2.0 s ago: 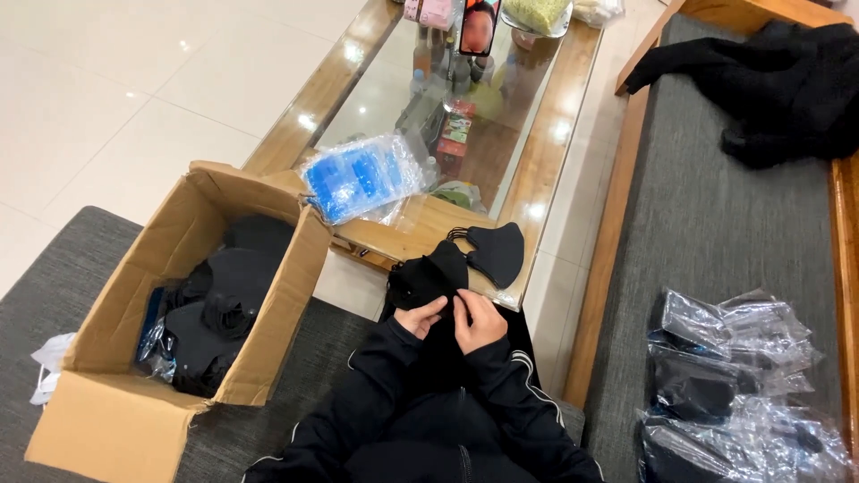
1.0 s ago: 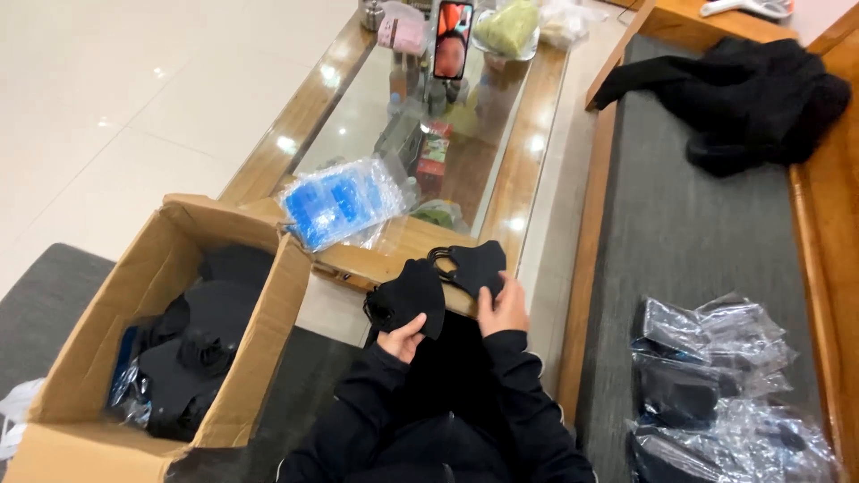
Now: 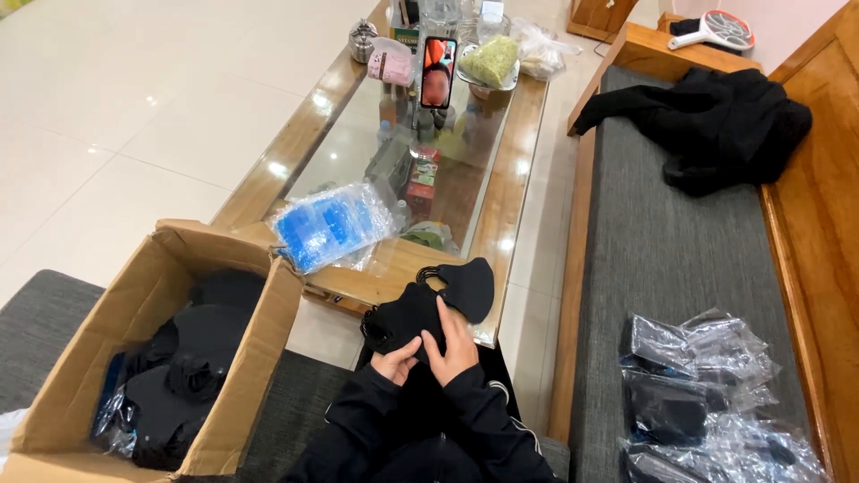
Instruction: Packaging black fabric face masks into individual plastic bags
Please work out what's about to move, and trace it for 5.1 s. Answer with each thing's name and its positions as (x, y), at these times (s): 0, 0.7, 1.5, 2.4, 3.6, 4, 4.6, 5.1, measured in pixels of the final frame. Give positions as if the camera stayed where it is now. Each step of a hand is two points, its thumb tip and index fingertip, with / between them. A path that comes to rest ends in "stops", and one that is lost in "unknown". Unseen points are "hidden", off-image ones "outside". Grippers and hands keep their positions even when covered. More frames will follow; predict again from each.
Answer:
black fabric face mask: hidden hidden (423, 302) (466, 286) (469, 279) stops
left hand: (423, 337)/(404, 319) (427, 340)/(405, 325) (421, 335)/(399, 317) (416, 335)/(403, 317) (428, 339)/(423, 319) stops
right hand: (424, 332)/(438, 296) (430, 309)/(432, 287) (430, 332)/(429, 325) (486, 300)/(490, 297) (434, 324)/(451, 296) (434, 326)/(451, 299) (441, 314)/(439, 294) (435, 317)/(438, 302)

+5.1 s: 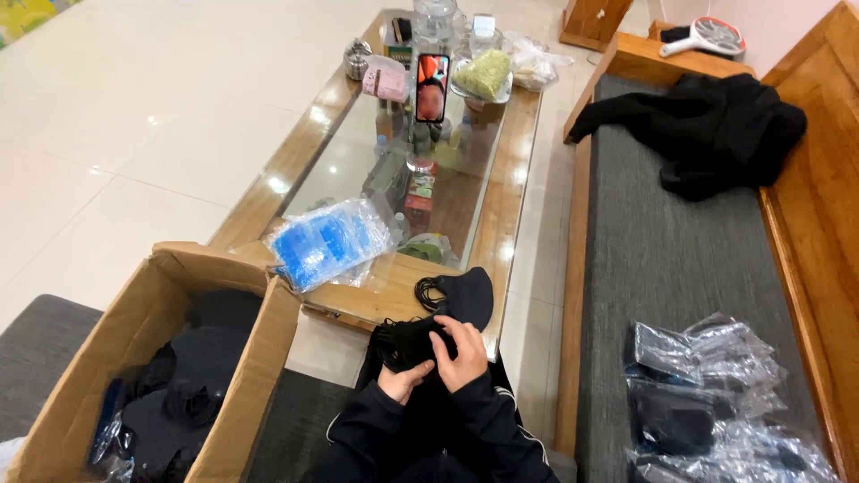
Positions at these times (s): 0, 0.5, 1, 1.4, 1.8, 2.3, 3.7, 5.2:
black fabric face mask: hidden (424, 312) (452, 291) (465, 298) (465, 298) (465, 295) (467, 293) hidden
left hand: (433, 362)/(424, 339) (422, 354)/(416, 335) (419, 347)/(404, 330) (419, 349)/(401, 329) (420, 349)/(402, 332) (418, 352)/(411, 329) (434, 363)/(428, 342) (421, 353)/(401, 334)
right hand: (434, 333)/(436, 318) (435, 344)/(436, 335) (471, 306)/(478, 302) (487, 310)/(488, 309) (485, 311)/(501, 299) (469, 318)/(480, 301) (444, 335)/(443, 316) (487, 307)/(491, 307)

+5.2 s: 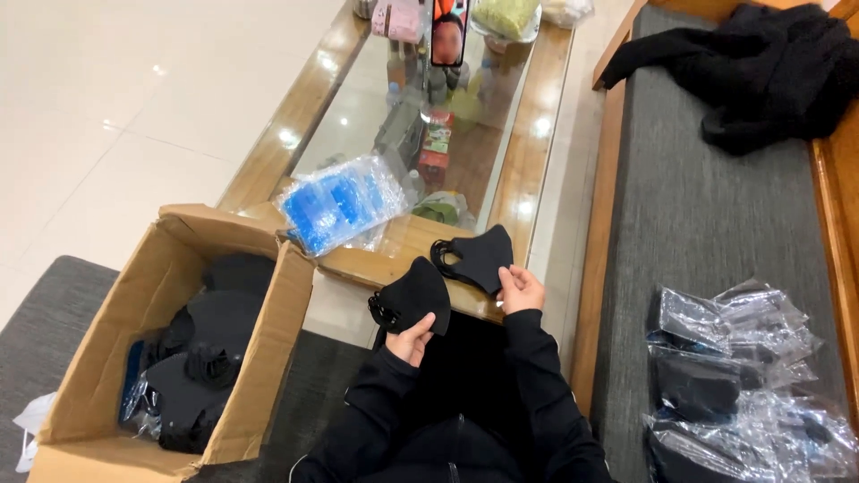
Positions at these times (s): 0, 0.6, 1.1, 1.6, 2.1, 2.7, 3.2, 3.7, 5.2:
bunch of black face masks: (412, 298) (416, 296) (420, 299) (425, 302) (425, 313) (426, 314) (412, 299) (410, 305) (424, 304)
black fabric face mask: hidden hidden hidden hidden hidden hidden (435, 281) (443, 281) (484, 263)
left hand: (434, 315)/(414, 296) (439, 317)/(418, 295) (437, 312)/(419, 293) (446, 320)/(426, 299) (462, 330)/(444, 311) (452, 332)/(445, 310) (432, 316)/(427, 299) (436, 315)/(422, 296) (447, 320)/(428, 300)
right hand: (502, 269)/(507, 269) (488, 280)/(501, 265) (467, 298)/(482, 274) (452, 309)/(471, 275) (458, 303)/(453, 290) (458, 300)/(454, 299) (441, 322)/(441, 313) (465, 295)/(472, 287) (451, 311)/(464, 281)

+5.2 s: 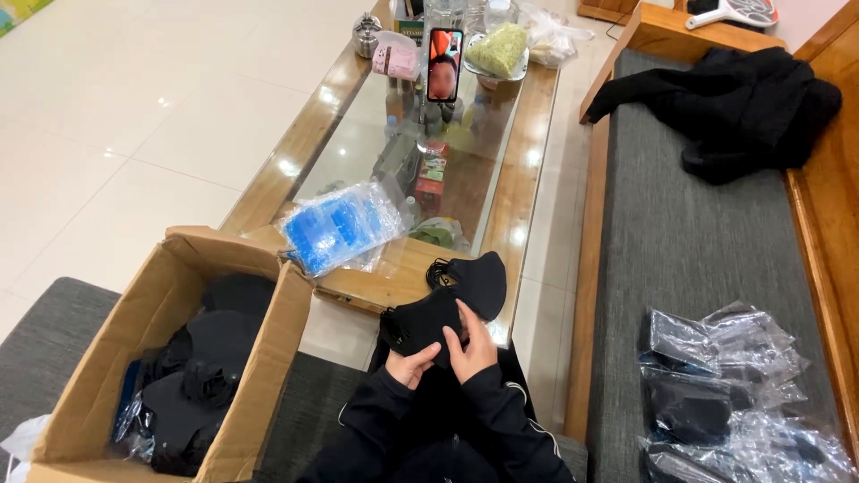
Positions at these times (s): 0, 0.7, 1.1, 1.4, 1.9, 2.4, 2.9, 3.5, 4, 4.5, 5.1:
black fabric face mask: hidden hidden hidden hidden hidden hidden hidden (437, 318) (481, 283) stops
left hand: (443, 340)/(423, 320) (454, 351)/(437, 330) (455, 351)/(437, 330) (454, 353)/(436, 333) (454, 354)/(434, 338) (443, 338)/(427, 328) (432, 332)/(411, 319) (437, 336)/(414, 320) stops
right hand: (446, 329)/(459, 300) (454, 321)/(455, 298) (457, 320)/(452, 307) (457, 318)/(455, 313) (460, 316)/(454, 316) (446, 331)/(452, 321) (440, 336)/(438, 320) (462, 322)/(466, 313) (499, 299)/(501, 296) (491, 301)/(503, 285) (484, 306)/(493, 288)

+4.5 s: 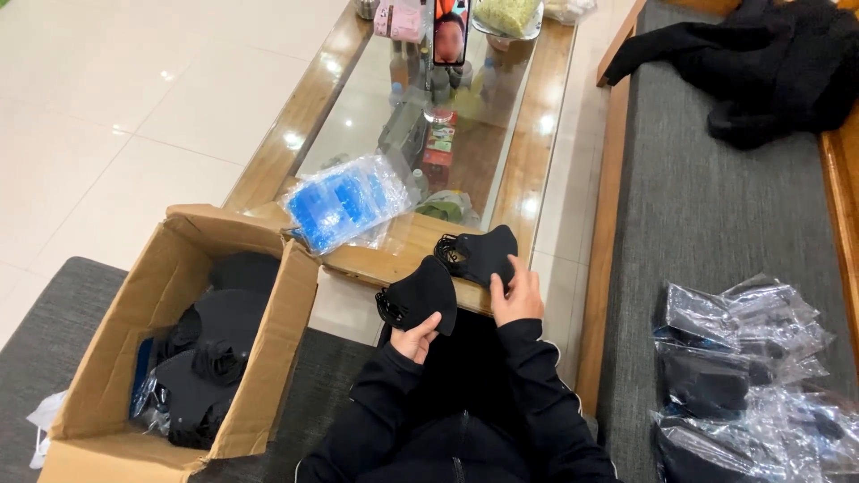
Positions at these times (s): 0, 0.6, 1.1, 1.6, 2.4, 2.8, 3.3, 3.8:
black fabric face mask: hidden hidden hidden hidden hidden hidden (451, 281) (487, 251)
left hand: (441, 312)/(419, 291) (442, 312)/(422, 292) (451, 316)/(426, 292) (465, 321)/(446, 301) (454, 322)/(432, 294) (455, 319)/(432, 294) (451, 318)/(418, 296) (441, 315)/(422, 292)
right hand: (498, 274)/(511, 258) (490, 279)/(501, 261) (452, 307)/(466, 275) (465, 295)/(463, 280) (456, 308)/(457, 302) (454, 310)/(448, 305) (469, 293)/(473, 286) (501, 268)/(511, 258)

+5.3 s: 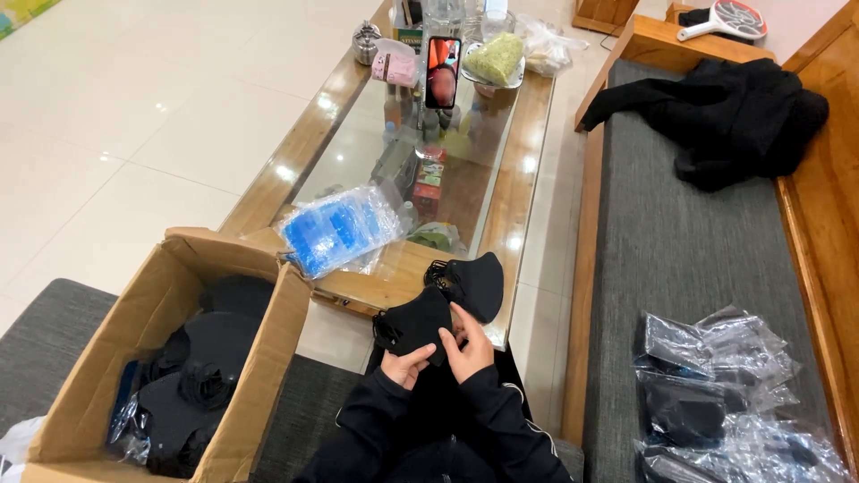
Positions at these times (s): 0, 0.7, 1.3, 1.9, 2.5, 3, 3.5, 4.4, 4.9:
black fabric face mask: hidden hidden hidden hidden (435, 300) (472, 278) stops
left hand: (438, 344)/(413, 321) (450, 349)/(434, 324) (438, 348)/(430, 330) (430, 345)/(422, 322) (431, 339)/(414, 321) (427, 340)/(406, 319) (426, 340)/(408, 317) (427, 345)/(415, 319) (435, 350)/(427, 324)
right hand: (442, 330)/(454, 303) (452, 319)/(455, 296) (446, 325)/(448, 320) (443, 335)/(443, 329) (455, 315)/(459, 304) (489, 302)/(492, 295) (483, 301)/(499, 282) (441, 318)/(453, 292) (443, 323)/(455, 293)

